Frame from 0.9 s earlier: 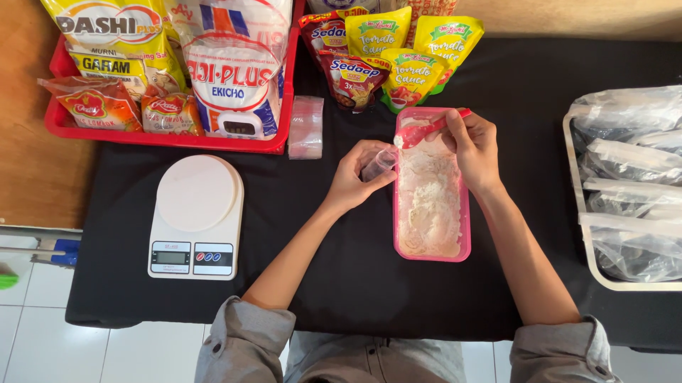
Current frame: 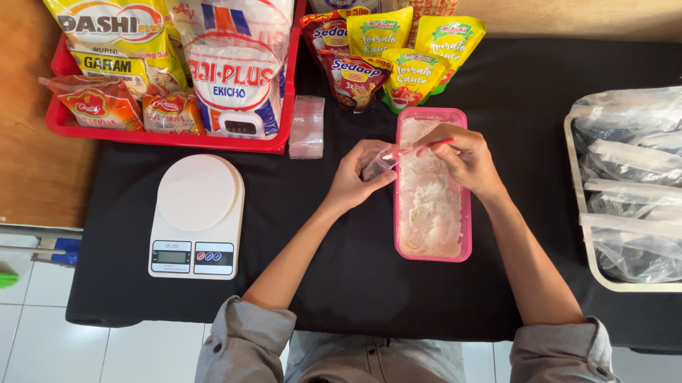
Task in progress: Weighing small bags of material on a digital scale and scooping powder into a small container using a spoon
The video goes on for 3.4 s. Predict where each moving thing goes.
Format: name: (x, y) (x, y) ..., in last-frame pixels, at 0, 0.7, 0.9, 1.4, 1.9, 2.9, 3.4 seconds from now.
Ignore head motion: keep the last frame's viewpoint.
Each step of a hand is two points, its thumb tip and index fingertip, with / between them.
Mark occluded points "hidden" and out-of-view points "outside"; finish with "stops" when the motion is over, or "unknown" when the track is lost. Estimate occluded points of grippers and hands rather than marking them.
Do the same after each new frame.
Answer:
red plastic spoon: (418, 148) (449, 117) (450, 118) (446, 123) stops
right hand: (429, 143)/(415, 146) (480, 101)/(455, 113) (476, 102)/(453, 114) (466, 105)/(451, 120) (464, 105)/(450, 120) (465, 104)/(451, 117) (464, 110)/(458, 127)

